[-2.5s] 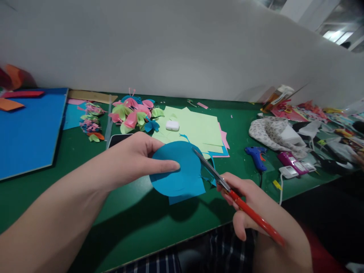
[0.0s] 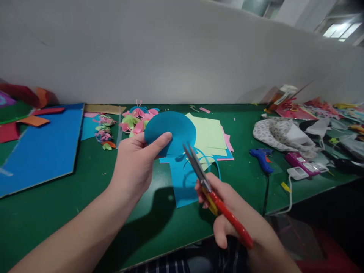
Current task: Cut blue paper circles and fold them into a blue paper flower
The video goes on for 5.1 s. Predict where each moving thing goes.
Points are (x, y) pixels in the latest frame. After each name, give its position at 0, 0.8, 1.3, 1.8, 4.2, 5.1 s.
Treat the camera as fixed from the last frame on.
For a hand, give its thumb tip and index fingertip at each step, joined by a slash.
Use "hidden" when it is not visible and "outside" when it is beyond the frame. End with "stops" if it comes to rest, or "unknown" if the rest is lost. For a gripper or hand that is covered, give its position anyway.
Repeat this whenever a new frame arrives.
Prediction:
scissors with red and yellow handles: (208, 191) (211, 181) (212, 180) (212, 179) (214, 181) (215, 183)
blue paper circle: (170, 134) (181, 146) (184, 150) (184, 150) (180, 148) (177, 148)
blue paper circle: (172, 137) (182, 149) (185, 153) (185, 153) (181, 151) (177, 152)
left hand: (172, 134)/(170, 132) (183, 147)/(181, 144) (187, 151)/(184, 149) (187, 152)/(185, 148) (185, 149)/(182, 151) (181, 148)/(172, 156)
right hand: (218, 237)/(199, 189) (222, 221)/(196, 178) (214, 218)/(195, 171) (223, 215)/(195, 174) (213, 214)/(201, 177) (214, 219)/(205, 184)

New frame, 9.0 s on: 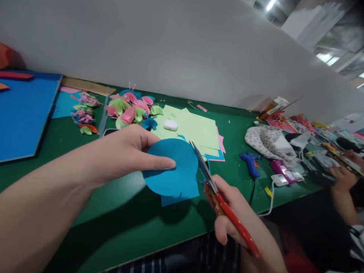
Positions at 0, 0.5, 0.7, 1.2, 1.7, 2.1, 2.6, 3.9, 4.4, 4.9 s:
scissors with red and yellow handles: (216, 193) (217, 196) (218, 197) (221, 199) (223, 179) (232, 165) (228, 162) (213, 154) (191, 197) (185, 198)
blue paper circle: (170, 165) (168, 167) (168, 168) (167, 172) (176, 167) (193, 167) (194, 167) (161, 162) (139, 175) (138, 175)
blue paper circle: (171, 169) (169, 171) (169, 172) (168, 176) (176, 171) (193, 171) (194, 171) (163, 165) (143, 178) (142, 178)
blue paper offcuts with curved strips: (202, 171) (202, 171) (202, 171) (202, 171) (202, 171) hidden hidden (208, 177) (204, 177) (204, 177)
left hand: (176, 166)/(166, 174) (176, 167)/(165, 173) (174, 168)/(163, 175) (170, 172)/(159, 172) (184, 167)/(173, 172) (200, 167)/(192, 174) (200, 168)/(193, 173) (166, 161)/(162, 162) (135, 178)/(134, 180) (137, 174)/(133, 175)
right hand: (194, 233)/(215, 202) (198, 234)/(214, 205) (204, 240)/(218, 206) (214, 235)/(222, 208) (221, 199)/(211, 177) (206, 172)/(217, 162) (206, 169)/(216, 161) (208, 161)/(212, 150) outside/(176, 185) (161, 265)/(169, 189)

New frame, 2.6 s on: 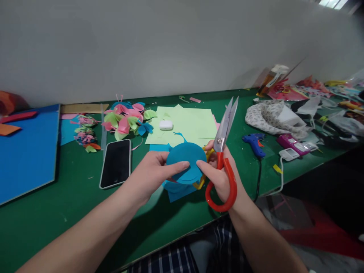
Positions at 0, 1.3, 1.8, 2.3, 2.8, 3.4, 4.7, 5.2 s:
scissors with red and yellow handles: (218, 150) (211, 144) (183, 191) (181, 193) (181, 193) (181, 193) (186, 190) (186, 192)
blue paper circle: (187, 162) (155, 164) (129, 181) (126, 182) (126, 180) (126, 180) (138, 179) (138, 179)
blue paper circle: (187, 165) (157, 166) (134, 183) (131, 183) (131, 182) (131, 182) (142, 182) (142, 181)
blue paper offcuts with curved strips: hidden (209, 167) (198, 169) stops
left hand: (191, 162)/(187, 168) (157, 163)/(156, 164) (125, 184)/(127, 186) (125, 181)/(122, 182) (127, 180)/(124, 181) (126, 180)/(121, 180) (137, 181)/(133, 184) (138, 180)/(134, 182)
right hand: (198, 161)/(207, 152) (207, 152)/(209, 140) (171, 266)/(170, 182) (164, 253)/(166, 186) (161, 251)/(167, 187) (174, 226)/(169, 189) outside/(171, 185) unknown

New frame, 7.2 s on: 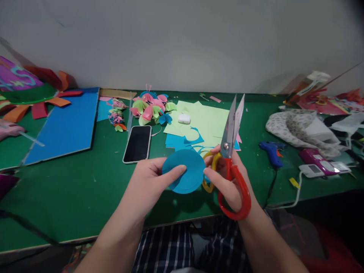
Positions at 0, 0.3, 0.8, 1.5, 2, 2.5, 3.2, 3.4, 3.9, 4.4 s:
scissors with red and yellow handles: (226, 156) (223, 157) (217, 157) (222, 154) (221, 152) (223, 150) (225, 147) stops
blue paper circle: (184, 171) (193, 177) (188, 167) (191, 169) (173, 161) (181, 149) (193, 157) (193, 156) (194, 156) (215, 143)
blue paper circle: (185, 174) (195, 180) (188, 171) (191, 173) (174, 165) (183, 151) (195, 157) (195, 157) (196, 157) (182, 152)
blue paper offcuts with curved strips: (199, 150) (199, 150) (199, 150) (201, 164) (202, 170) (227, 166) (238, 165) stops
left hand: (185, 167)/(182, 172) (198, 172)/(193, 181) (193, 164)/(189, 167) (197, 164)/(194, 165) (174, 157)/(174, 159) (183, 143)/(181, 149) (185, 144)/(184, 158) (190, 151)/(189, 151) (191, 153)/(190, 153) (181, 147)/(177, 141)
right hand: (204, 168)/(211, 154) (203, 169)/(209, 155) (198, 168)/(206, 154) (202, 165)/(210, 153) (214, 155)/(217, 149) (223, 153)/(224, 144) (200, 157)/(202, 144) (200, 157)/(202, 144) (201, 157)/(203, 145) (220, 144)/(221, 136)

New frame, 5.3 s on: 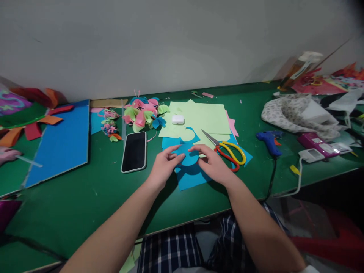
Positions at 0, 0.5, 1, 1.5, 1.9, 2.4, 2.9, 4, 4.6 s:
blue paper circle: (192, 154) (194, 152) (194, 154) (195, 153) (194, 152) (198, 146) (204, 137) (215, 131) (216, 132)
left hand: (186, 153)/(182, 146) (176, 147)/(173, 141) (162, 145)/(150, 136) (165, 147)/(157, 136) (179, 152)/(181, 143) unknown
right hand: (200, 160)/(189, 151) (194, 151)/(197, 154) stops

